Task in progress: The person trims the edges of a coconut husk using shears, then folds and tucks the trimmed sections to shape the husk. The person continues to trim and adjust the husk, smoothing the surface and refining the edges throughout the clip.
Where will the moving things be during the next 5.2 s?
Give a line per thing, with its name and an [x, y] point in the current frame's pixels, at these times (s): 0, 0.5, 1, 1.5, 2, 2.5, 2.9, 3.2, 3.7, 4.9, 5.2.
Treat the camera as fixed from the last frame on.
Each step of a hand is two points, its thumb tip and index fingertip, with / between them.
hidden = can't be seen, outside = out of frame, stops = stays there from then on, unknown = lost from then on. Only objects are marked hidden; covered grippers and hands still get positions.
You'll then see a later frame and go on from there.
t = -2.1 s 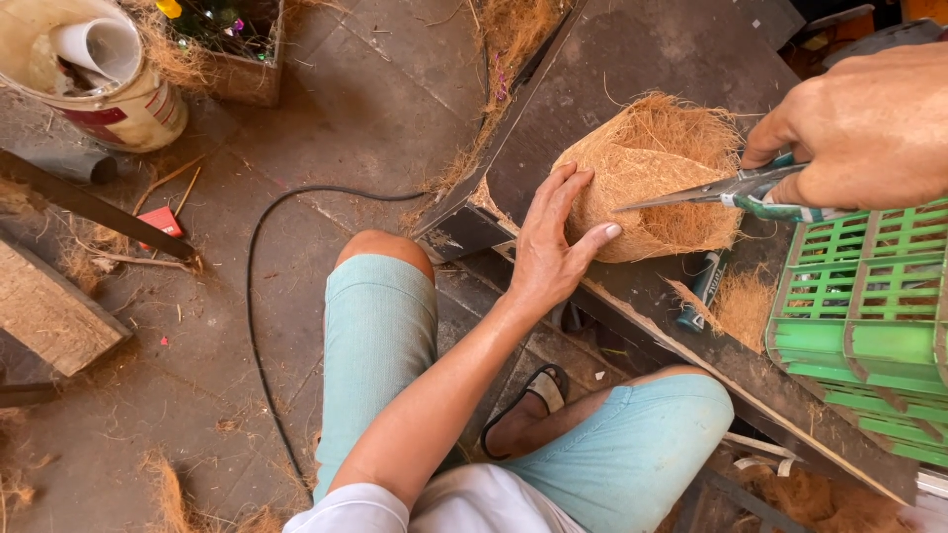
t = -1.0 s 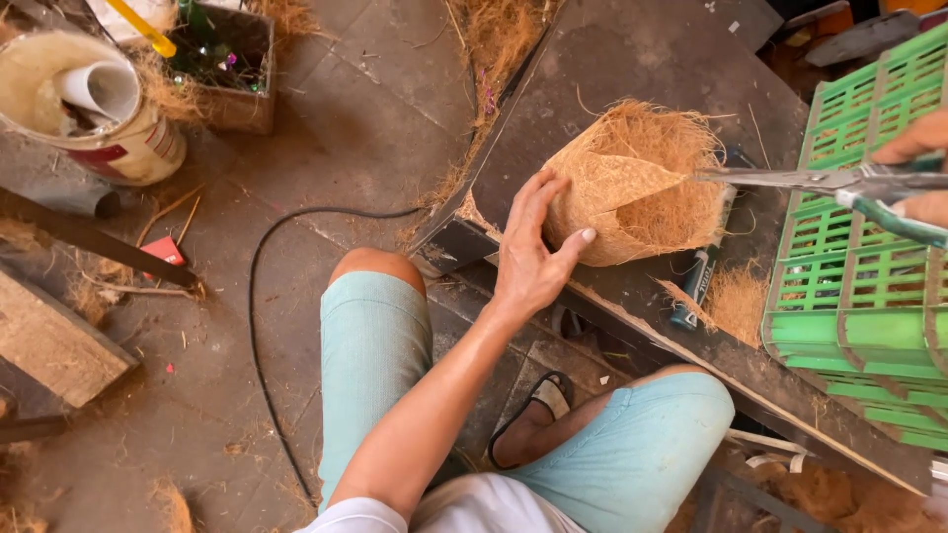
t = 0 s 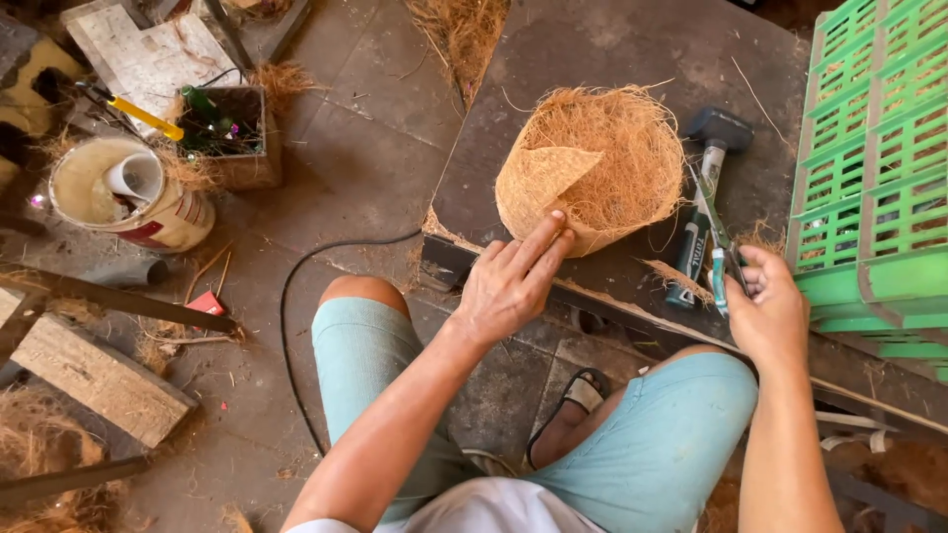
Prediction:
metal shears with teal handles: [723, 249] [717, 228] [727, 239] stops
left hand: [538, 255]/[569, 231] [519, 192]/[545, 114] [534, 172]/[549, 169] [492, 194]/[513, 164] [532, 261]/[551, 241] [533, 257]/[562, 220] [534, 261]/[565, 216] [542, 258]/[566, 215] [548, 239]/[532, 197] [547, 208]/[516, 174] [564, 192]/[549, 129]
right hand: [724, 282]/[742, 250] [699, 237]/[707, 216] [563, 211]/[567, 210] [560, 206]/[568, 208] [564, 203]/[570, 207] [586, 230]/[588, 219] [592, 219]/[594, 223] [593, 219]/[589, 204] [572, 226]/[553, 206] [563, 234]/[551, 211] [570, 231]/[560, 221]

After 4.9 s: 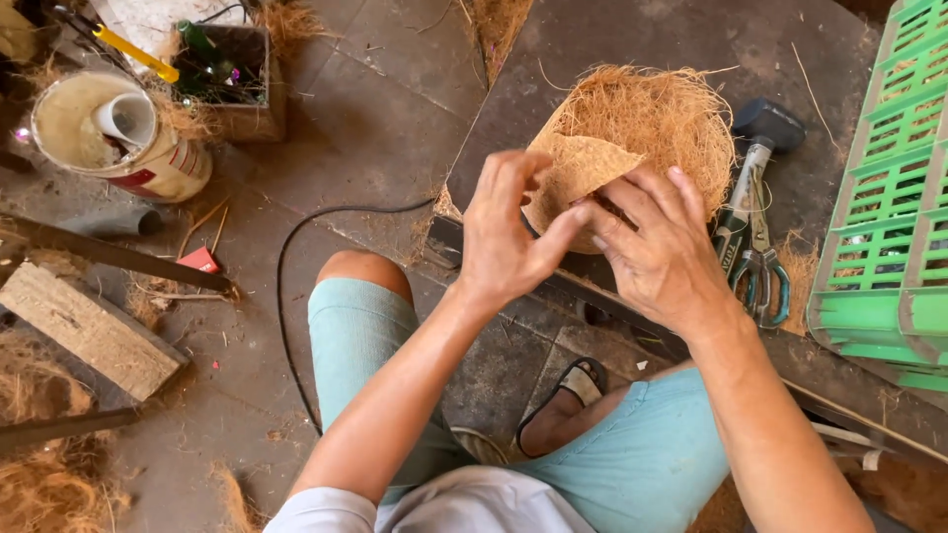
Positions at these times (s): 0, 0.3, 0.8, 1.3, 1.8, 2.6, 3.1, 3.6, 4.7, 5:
round brown coconut fiber husk pot: [630, 155] [642, 153] [655, 161] [654, 163] [641, 157] stops
left hand: [582, 207]/[551, 164] [602, 189]/[598, 117] [563, 180]/[589, 115] [586, 173]/[557, 105] [557, 236]/[540, 202] [578, 262]/[609, 225] [568, 259]/[612, 215] [583, 261]/[619, 220] [603, 250]/[639, 221] [598, 254]/[642, 221]
right hand: [593, 234]/[583, 207] [601, 231]/[591, 219] [587, 262]/[589, 206] [578, 273]/[596, 190] [572, 270]/[579, 194] [623, 223]/[631, 227] [628, 214]/[648, 212] [645, 234]/[644, 220] [649, 222]/[649, 213] [661, 234]/[662, 217]

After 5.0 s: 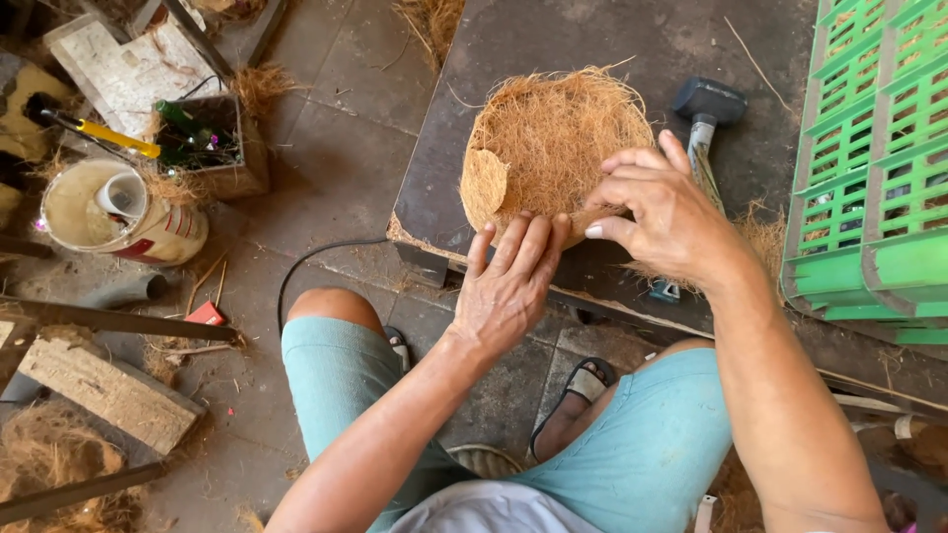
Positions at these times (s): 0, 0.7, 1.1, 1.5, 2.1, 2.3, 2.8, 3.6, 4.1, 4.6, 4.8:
left hand: [534, 258]/[566, 220] [557, 269]/[590, 228] [552, 261]/[578, 211] [557, 264]/[594, 224] [550, 255]/[584, 212] [562, 257]/[582, 210] [572, 262]/[609, 220] [574, 272]/[596, 228] [564, 278]/[575, 222] [540, 219]/[464, 178] [535, 197]/[459, 150]
right hand: [593, 229]/[593, 212] [587, 225]/[586, 209] [596, 219]/[594, 207] [592, 214]/[594, 197] [601, 202]/[610, 187] [603, 203]/[615, 190] [608, 194]/[616, 179] [592, 244]/[588, 197] [589, 247]/[581, 195] [633, 204]/[613, 171] [620, 213]/[610, 184]

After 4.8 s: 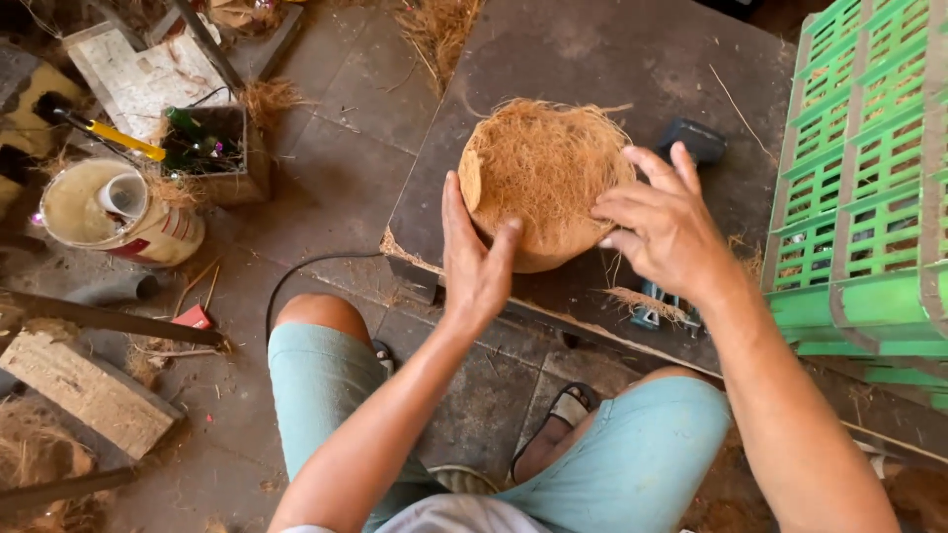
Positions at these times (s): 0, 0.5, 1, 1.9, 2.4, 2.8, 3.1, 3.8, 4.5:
left hand: [517, 222]/[448, 175] [522, 253]/[517, 234] [544, 265]/[552, 250] [544, 267]/[554, 254] [551, 260]/[557, 243] [548, 255]/[562, 243] [551, 257]/[572, 237] [565, 266]/[561, 226] [488, 195]/[452, 132]
right hand: [599, 241]/[590, 214] [564, 265]/[577, 247] [559, 247]/[568, 245] [556, 232]/[571, 240] [592, 260]/[588, 238] [578, 245]/[592, 242] [580, 242]/[592, 241] [630, 233]/[634, 199] [552, 279]/[589, 226]

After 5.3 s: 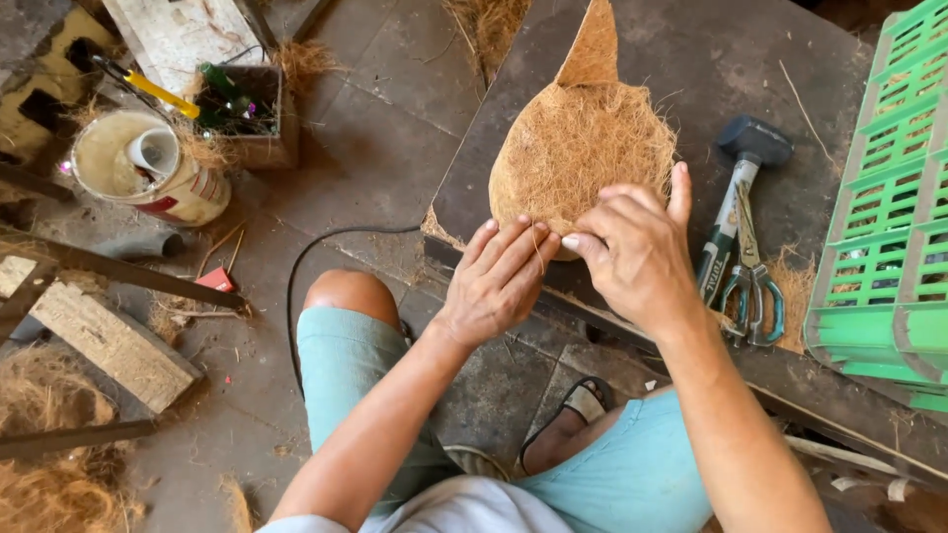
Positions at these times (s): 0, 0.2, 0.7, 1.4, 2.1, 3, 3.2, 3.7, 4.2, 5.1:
left hand: [545, 261]/[561, 238] [549, 257]/[563, 238] [554, 253]/[567, 231] [564, 264]/[579, 231] [567, 264]/[582, 237] [583, 261]/[597, 224] [593, 268]/[609, 235] [594, 251]/[610, 223] [584, 252]/[607, 226] [580, 253]/[606, 226]
right hand: [565, 237]/[580, 236] [568, 235]/[580, 232] [592, 238]/[596, 233] [588, 219]/[606, 218] [595, 232]/[610, 221] [620, 235]/[629, 229] [619, 230]/[643, 217] [620, 222]/[636, 215] [608, 200]/[605, 202] [620, 207]/[599, 200]

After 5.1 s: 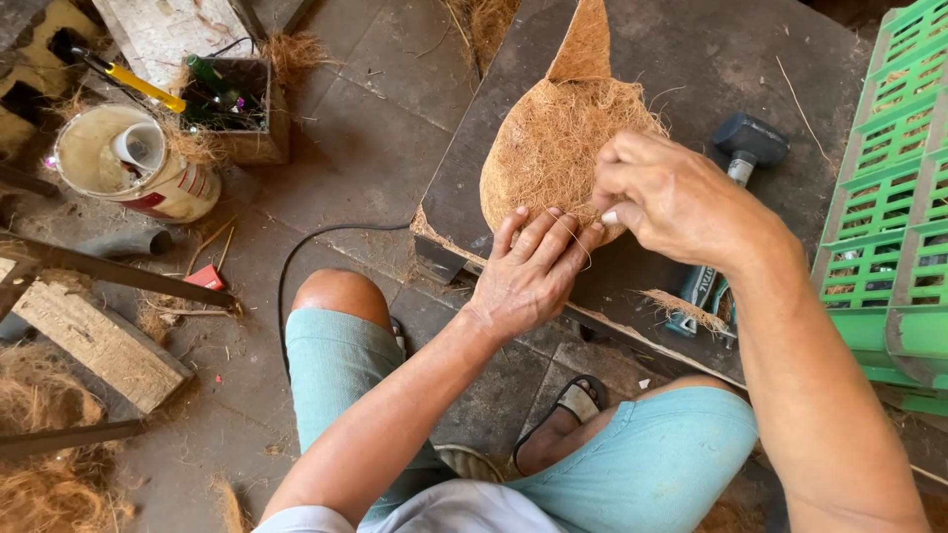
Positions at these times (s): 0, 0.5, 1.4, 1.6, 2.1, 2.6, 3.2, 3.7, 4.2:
left hand: [570, 257]/[596, 229] [571, 257]/[597, 229] [567, 254]/[595, 228] [571, 255]/[597, 227] [557, 251]/[562, 233] [561, 250]/[566, 224] [543, 206]/[508, 151] [527, 177]/[548, 114] [572, 247]/[568, 236]
right hand: [611, 210]/[590, 202] [600, 204]/[591, 204] [618, 186]/[621, 187] [684, 115]/[689, 104] [629, 268]/[625, 239] [548, 278]/[573, 225] [657, 239]/[642, 179] [588, 253]/[599, 233] [584, 236]/[591, 226]

